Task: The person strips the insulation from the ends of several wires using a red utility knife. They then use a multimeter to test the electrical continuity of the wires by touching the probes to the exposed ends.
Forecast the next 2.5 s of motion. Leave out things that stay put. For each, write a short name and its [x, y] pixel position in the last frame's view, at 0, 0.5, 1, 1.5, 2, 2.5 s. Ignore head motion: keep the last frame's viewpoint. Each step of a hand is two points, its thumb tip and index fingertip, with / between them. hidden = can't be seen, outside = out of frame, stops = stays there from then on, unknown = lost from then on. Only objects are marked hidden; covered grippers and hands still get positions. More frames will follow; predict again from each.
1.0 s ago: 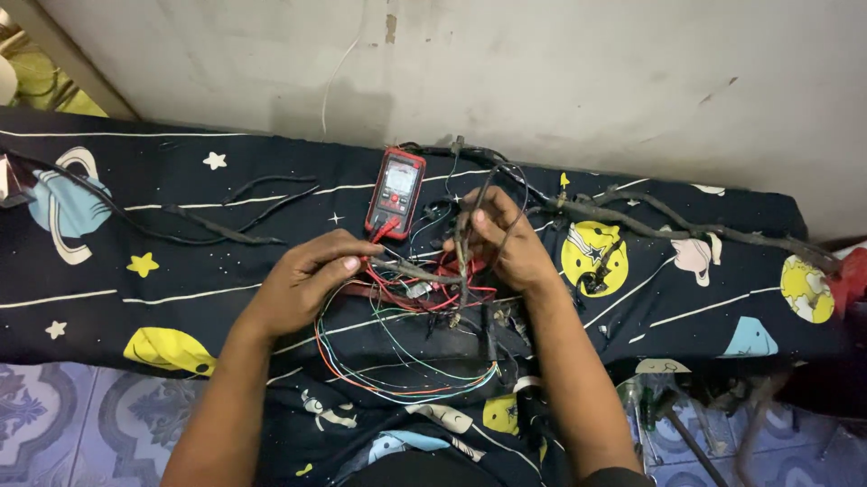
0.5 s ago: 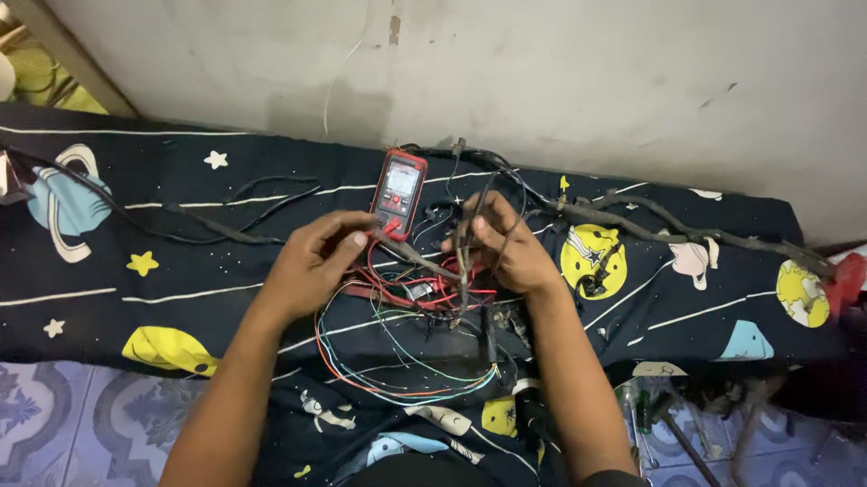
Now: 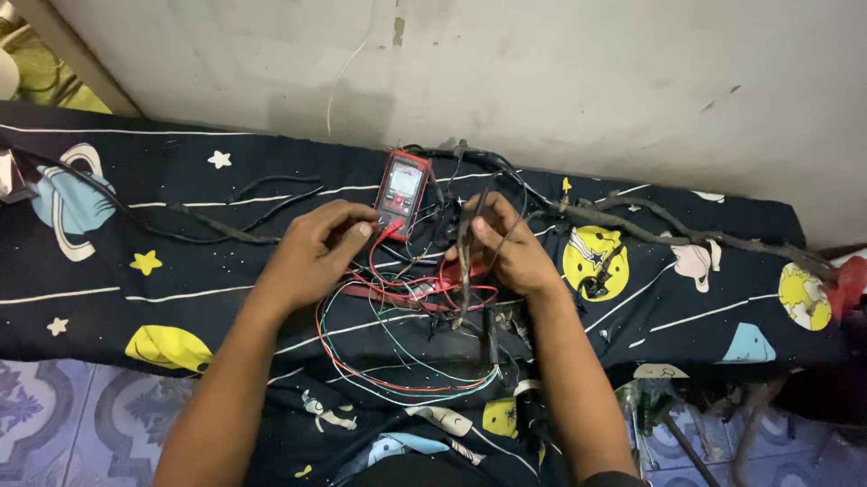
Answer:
black wiring harness: [465, 246] [463, 242] [451, 233] [457, 240] [445, 245] [437, 248]
red multimeter probe: [368, 226] [370, 214] [390, 206] [390, 211] [392, 237] [369, 230]
left hand: [367, 229]/[381, 220] [367, 212]/[377, 205] [433, 214]/[419, 185] [416, 223]/[420, 171] [422, 245]/[416, 222] [400, 233]/[387, 202]
right hand: [469, 227]/[460, 215] [469, 214]/[462, 202] [460, 226]/[448, 213] [464, 226]/[454, 213] [450, 230]/[437, 220] [443, 242]/[430, 235]

